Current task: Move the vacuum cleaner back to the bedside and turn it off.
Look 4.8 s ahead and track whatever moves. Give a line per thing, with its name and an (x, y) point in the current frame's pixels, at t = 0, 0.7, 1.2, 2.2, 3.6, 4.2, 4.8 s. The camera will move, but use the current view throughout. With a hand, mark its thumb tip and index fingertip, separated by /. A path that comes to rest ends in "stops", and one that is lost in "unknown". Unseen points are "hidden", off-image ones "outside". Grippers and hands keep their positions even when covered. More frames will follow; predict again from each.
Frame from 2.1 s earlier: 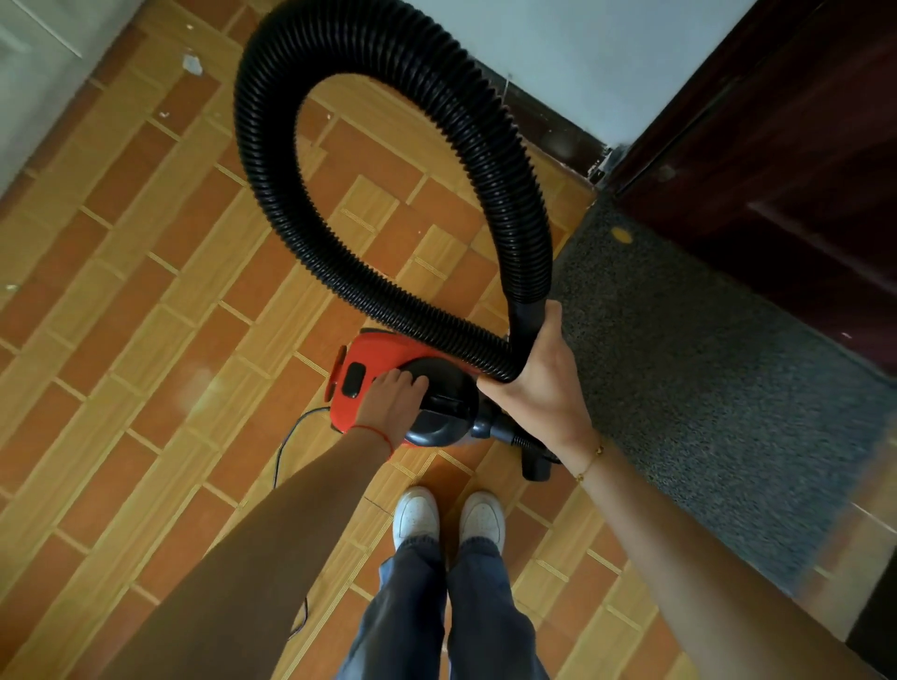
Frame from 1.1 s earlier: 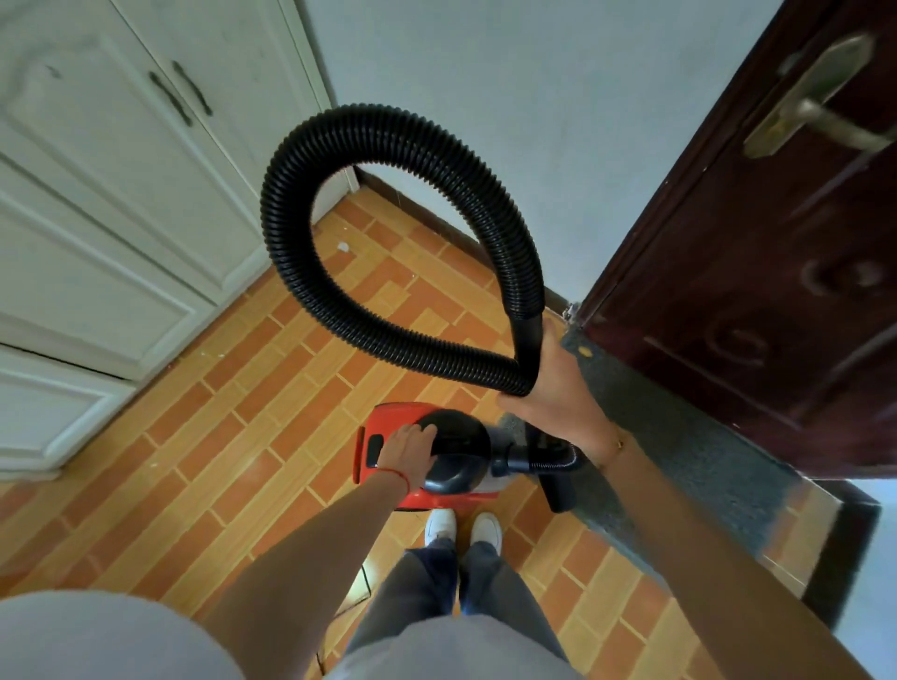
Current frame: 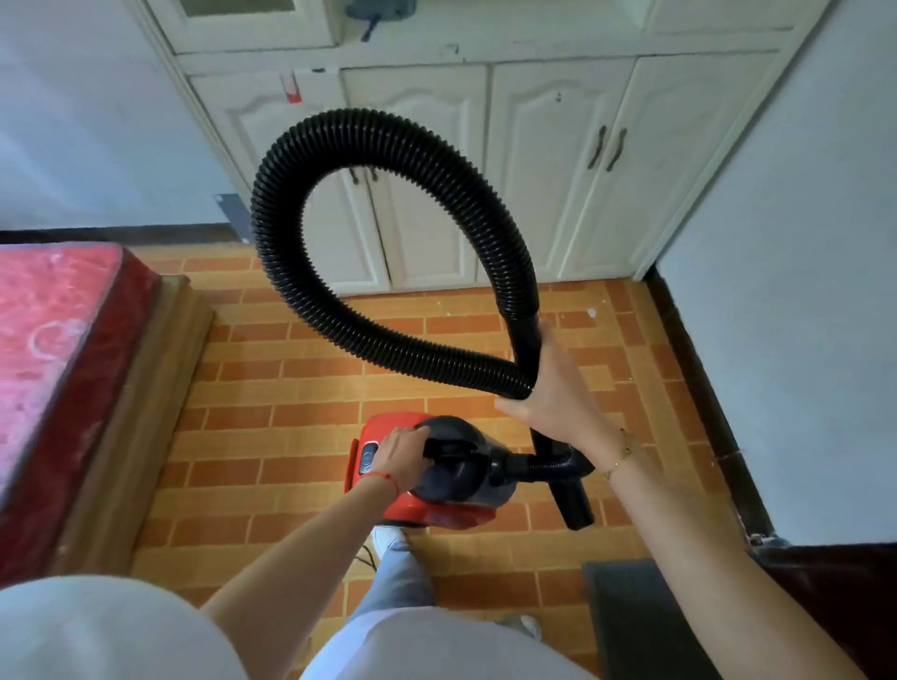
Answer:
red vacuum cleaner with black hose: (435, 467) (257, 412) (164, 419) (167, 462) (188, 475) (178, 472) (178, 472)
left hand: (423, 455)/(422, 444) (207, 386)/(201, 370) (98, 384)/(90, 384) (108, 435)/(104, 436) (134, 456)/(118, 461) (70, 464)/(43, 472) outside
right hand: (494, 396)/(512, 343) (173, 288)/(161, 234) (28, 270)/(14, 232) (46, 375)/(29, 357) (79, 427)/(49, 393) (50, 418)/(18, 400) outside

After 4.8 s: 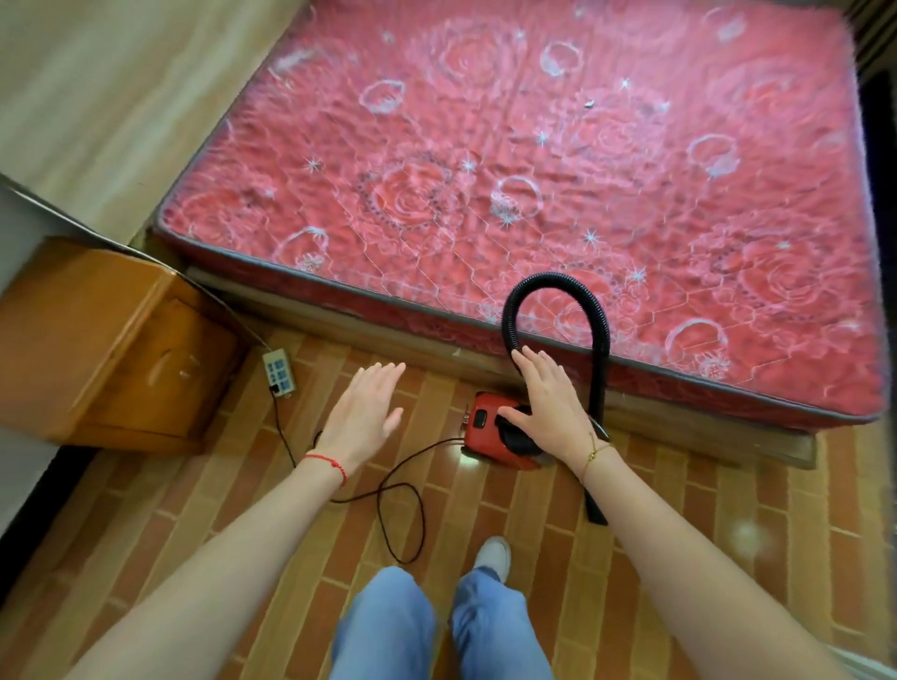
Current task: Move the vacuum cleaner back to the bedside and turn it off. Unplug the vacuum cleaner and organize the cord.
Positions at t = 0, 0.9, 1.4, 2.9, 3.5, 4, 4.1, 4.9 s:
black power cord with plug: (381, 491) (381, 491) (381, 491) (381, 491) (325, 475) (323, 475) (323, 475) (327, 462)
left hand: (403, 401)/(401, 356) outside outside (252, 399)/(252, 377) (266, 392)/(268, 374) stops
right hand: (500, 404)/(518, 346) (117, 452)/(145, 378) (53, 429)/(87, 363) (254, 388)/(267, 380) (260, 382)/(268, 381) (260, 383)/(262, 383) (261, 384)/(262, 385) (260, 374)/(266, 376)

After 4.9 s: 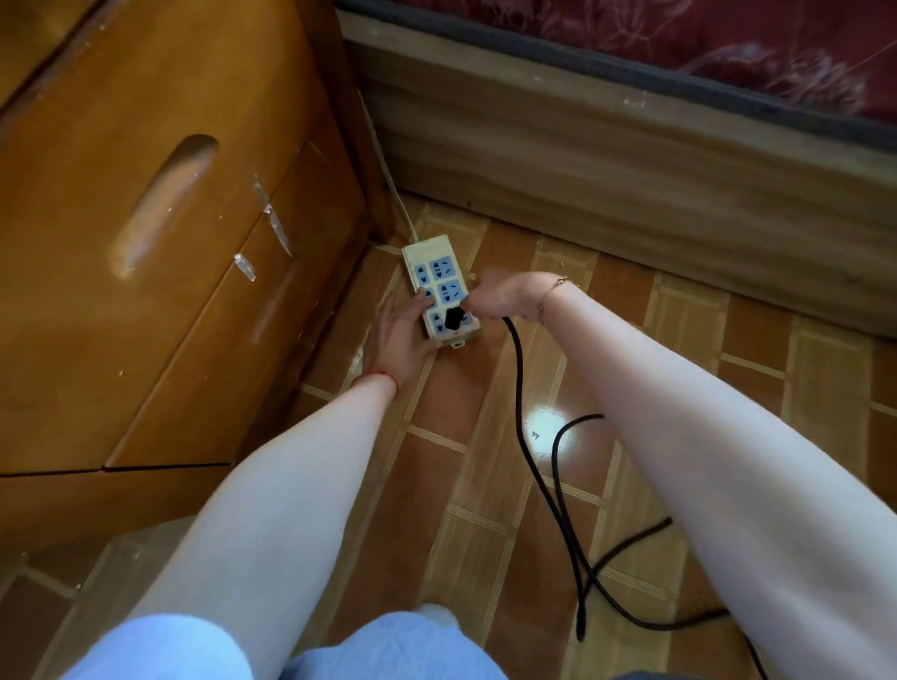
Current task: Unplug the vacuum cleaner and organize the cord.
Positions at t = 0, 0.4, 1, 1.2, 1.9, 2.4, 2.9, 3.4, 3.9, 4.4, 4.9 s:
black power cord with plug: (568, 519) (584, 520) (671, 579) (671, 590) (650, 573) (629, 527) (620, 471) (623, 462) (617, 448) (660, 395) (895, 368)
left hand: (441, 337)/(431, 294) (459, 346)/(464, 309) (691, 509)/(708, 497) (725, 589)/(696, 575) (729, 642)/(721, 607) (722, 571)/(700, 562) (717, 507)/(709, 493) (753, 544)/(743, 478) (728, 471)/(730, 453) outside unknown
right hand: (463, 296)/(465, 305) (515, 310)/(524, 320) (848, 477)/(852, 479) outside (788, 632)/(798, 660) (770, 577)/(752, 582) (768, 533)/(765, 540) (763, 516)/(748, 516) (795, 512)/(826, 492) outside unknown

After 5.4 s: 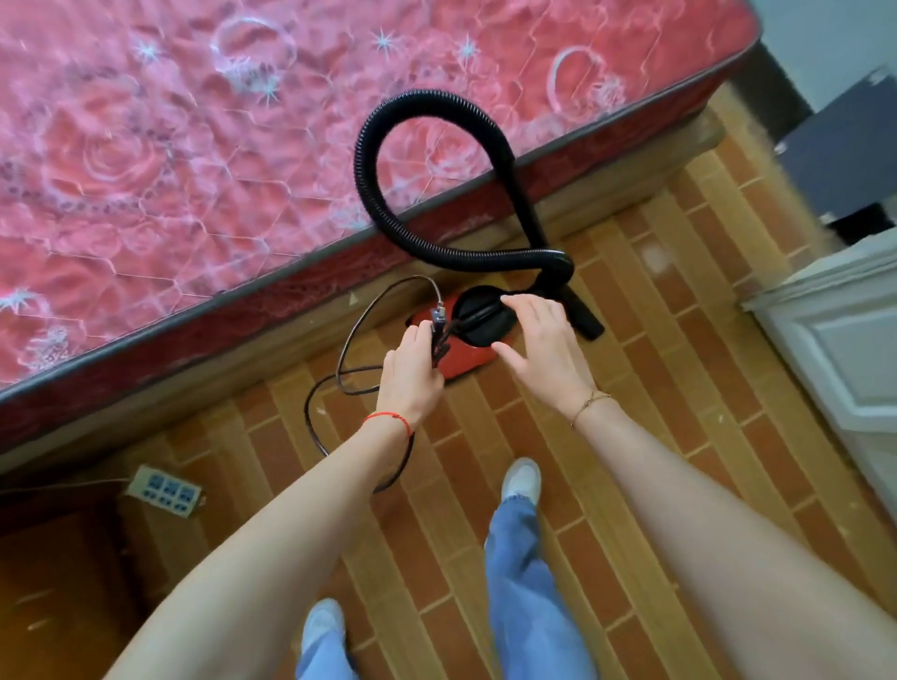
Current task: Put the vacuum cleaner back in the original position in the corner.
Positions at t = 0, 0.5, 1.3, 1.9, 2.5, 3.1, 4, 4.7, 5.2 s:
red vacuum cleaner with black hose: (465, 329) (465, 329) (465, 329) (463, 328) (476, 333) (567, 319) (839, 152) outside outside
black power cord with plug: (371, 367) (412, 333) (449, 303) (443, 313) (454, 315) (557, 265) outside outside outside
left hand: (430, 366)/(437, 345) (456, 323)/(463, 295) (491, 305)/(487, 284) (483, 327)/(479, 288) (493, 319)/(487, 283) (615, 280)/(616, 231) outside outside outside
right hand: (496, 343)/(508, 299) (531, 258)/(553, 199) (528, 271)/(540, 191) (513, 251)/(529, 211) (545, 237)/(538, 218) (772, 146)/(770, 131) outside outside outside

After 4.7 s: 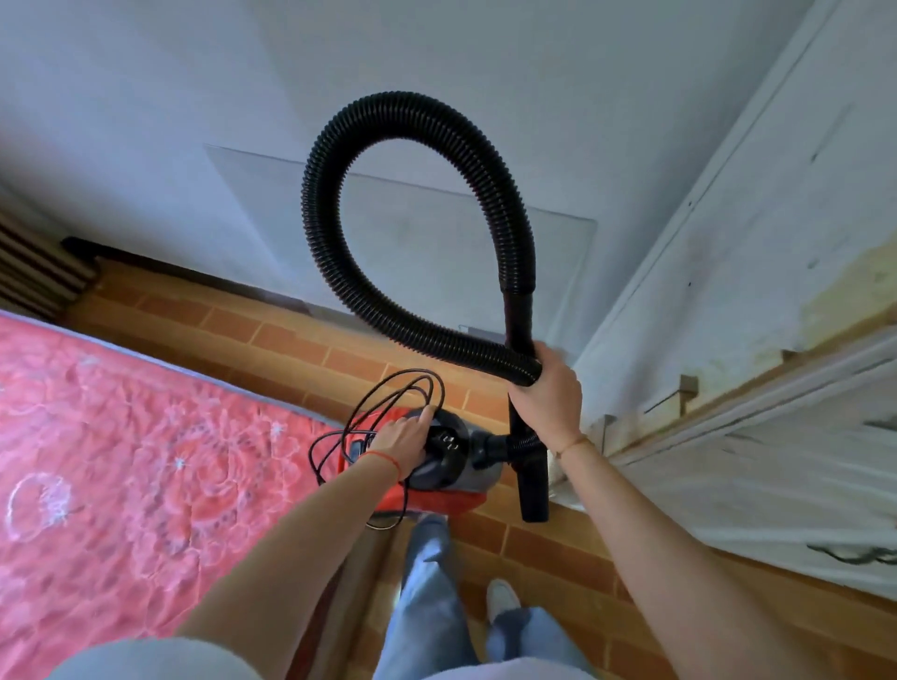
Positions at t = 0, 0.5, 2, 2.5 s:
red vacuum cleaner with black hose: (428, 460) (430, 355) (452, 394) (451, 392)
black power cord with plug: (376, 428) (400, 338) (430, 381) (431, 380)
left hand: (417, 444)/(428, 403) (426, 360)/(446, 332) (449, 399)/(458, 388) (453, 404)/(452, 380)
right hand: (507, 370)/(511, 352) (503, 319)/(512, 304) (494, 380)/(507, 371) (486, 393)/(518, 371)

